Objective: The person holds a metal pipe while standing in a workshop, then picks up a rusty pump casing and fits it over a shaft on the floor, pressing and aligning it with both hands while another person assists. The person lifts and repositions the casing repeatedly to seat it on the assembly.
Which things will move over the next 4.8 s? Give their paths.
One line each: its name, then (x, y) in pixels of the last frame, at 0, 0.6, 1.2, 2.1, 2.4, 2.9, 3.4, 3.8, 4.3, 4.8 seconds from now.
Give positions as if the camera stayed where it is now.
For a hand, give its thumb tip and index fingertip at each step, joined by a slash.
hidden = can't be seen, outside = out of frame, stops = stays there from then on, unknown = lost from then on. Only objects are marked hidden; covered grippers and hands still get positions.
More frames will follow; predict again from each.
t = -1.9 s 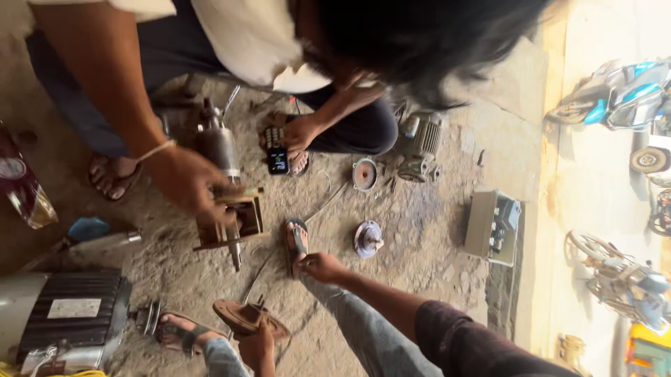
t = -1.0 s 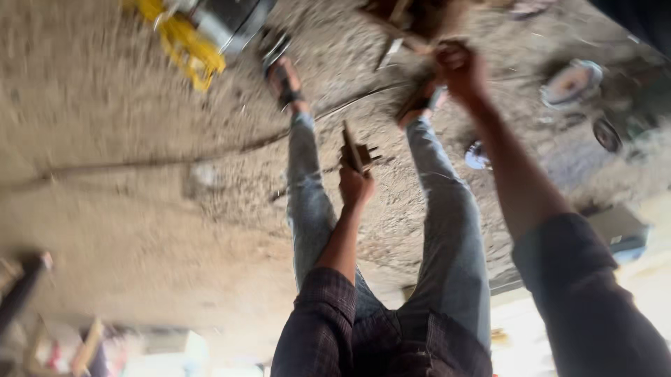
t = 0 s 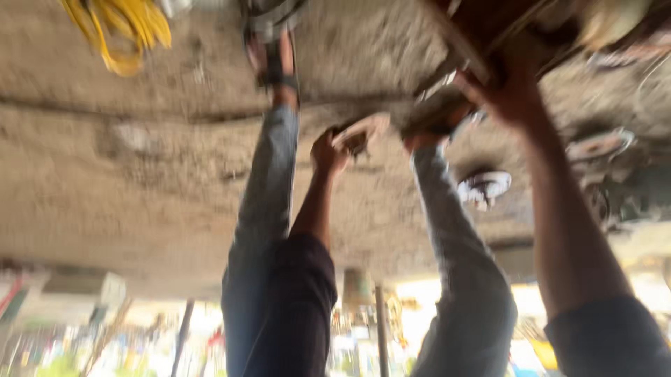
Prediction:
round rusty pump cover plate: (359, 134) (350, 118) (353, 128) stops
rusty flanged pump housing with rotor shaft: (503, 29) (506, 31) (500, 50) (488, 151) (563, 177) (613, 183) (621, 183) (603, 178) (569, 173) (583, 175)
left hand: (347, 141)/(338, 121) (380, 137)/(358, 113) (340, 129)/(339, 112) (380, 160)/(394, 154) (541, 182)/(489, 154) (605, 178)/(547, 125) (560, 198)/(532, 178) (564, 183)/(536, 152) (558, 132)/(511, 137) (566, 118)/(499, 138)
right hand: (455, 74)/(469, 61) (455, 60)/(462, 59) (428, 83)/(438, 70) (512, 215)/(480, 179) (617, 194)/(581, 167) outside/(667, 155) outside outside (657, 169)/(642, 159) (669, 164)/(662, 153)

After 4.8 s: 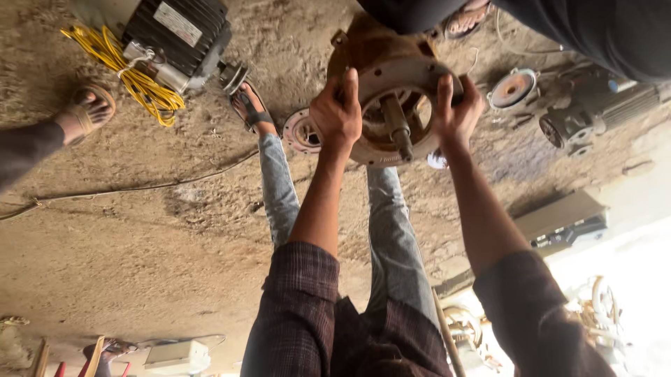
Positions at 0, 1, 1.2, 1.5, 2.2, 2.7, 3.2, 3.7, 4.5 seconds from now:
rusty flanged pump housing with rotor shaft: (392, 94) (394, 91) (394, 91) (397, 89) (388, 96) (373, 96) (378, 97) stops
left hand: (353, 70)/(346, 94) (353, 70)/(350, 99) (354, 69)/(352, 93) (359, 68)/(357, 89) (356, 68)/(350, 88) (336, 64)/(330, 89) (342, 62)/(336, 86) stops
right hand: (443, 72)/(462, 68) (448, 62)/(452, 77) (450, 62)/(454, 74) (452, 62)/(467, 65) (445, 75)/(449, 79) (426, 79)/(430, 92) (431, 81)/(431, 96) (430, 80)/(437, 88) (436, 76)/(433, 95)

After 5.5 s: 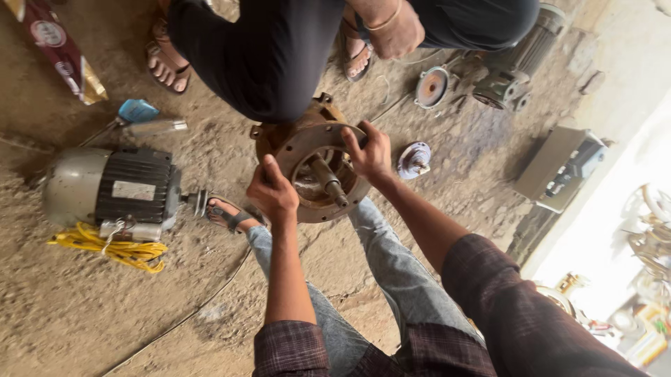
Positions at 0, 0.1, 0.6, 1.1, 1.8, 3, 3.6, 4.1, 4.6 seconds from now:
rusty flanged pump housing with rotor shaft: (312, 162) (314, 163) (309, 162) (310, 161) (309, 160) (332, 146) (319, 166) (299, 175) (280, 184)
left hand: (268, 156)/(278, 173) (268, 155)/(278, 172) (265, 152)/(274, 171) (265, 153)/(275, 174) (264, 149)/(271, 171) (315, 137)/(312, 151) (290, 161)/(288, 172) unknown
right hand: (343, 129)/(354, 136) (343, 128)/(354, 130) (337, 124)/(351, 137) (338, 124)/(349, 138) (340, 127)/(353, 138) (400, 120)/(388, 124) (376, 151)/(367, 145) unknown

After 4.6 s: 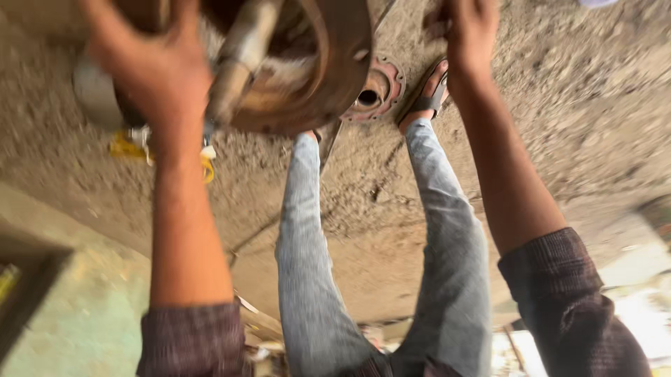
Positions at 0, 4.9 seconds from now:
round rusty pump cover plate: (372, 90) outside
right hand: outside/(438, 13) (263, 91)/(276, 57)

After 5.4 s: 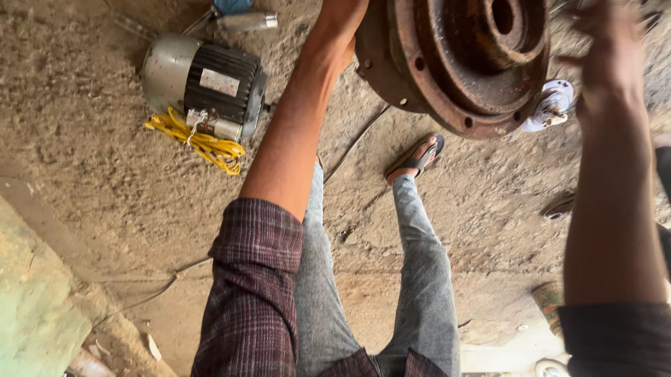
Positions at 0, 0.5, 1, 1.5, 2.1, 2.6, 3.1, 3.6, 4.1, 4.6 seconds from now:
round rusty pump cover plate: (475, 47) (470, 46) (469, 58) (464, 58) (470, 59) (476, 53) (468, 57) (489, 46) (496, 28) (497, 38)
right hand: outside (534, 1)/outside (537, 26)/(532, 2) (547, 36)/(561, 6) (552, 45)/(585, 8) (557, 45)/(596, 10) (552, 49)/(585, 18) (581, 38)/(604, 17) outside outside/(585, 19)

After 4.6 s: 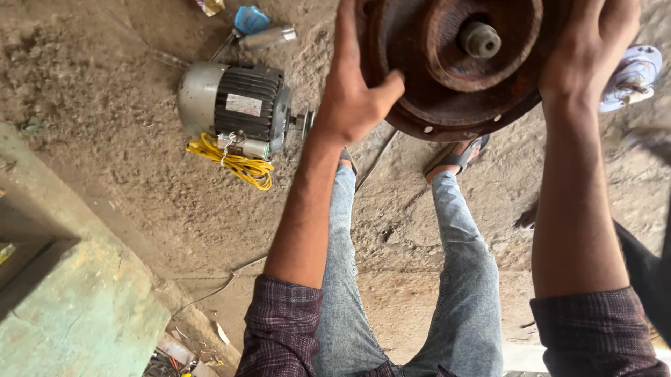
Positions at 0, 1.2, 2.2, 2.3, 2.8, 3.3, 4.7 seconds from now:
round rusty pump cover plate: (467, 47) (440, 58) (443, 67) (439, 66) (433, 55) (434, 37) outside
left hand: (398, 76)/outside (330, 19)/(349, 49) (344, 32)/(356, 67) (344, 33)/(355, 70) (338, 25)/(351, 64) (333, 11)/(348, 49) (324, 6)/(345, 35)
right hand: outside/(578, 6) outside outside outside outside outside outside

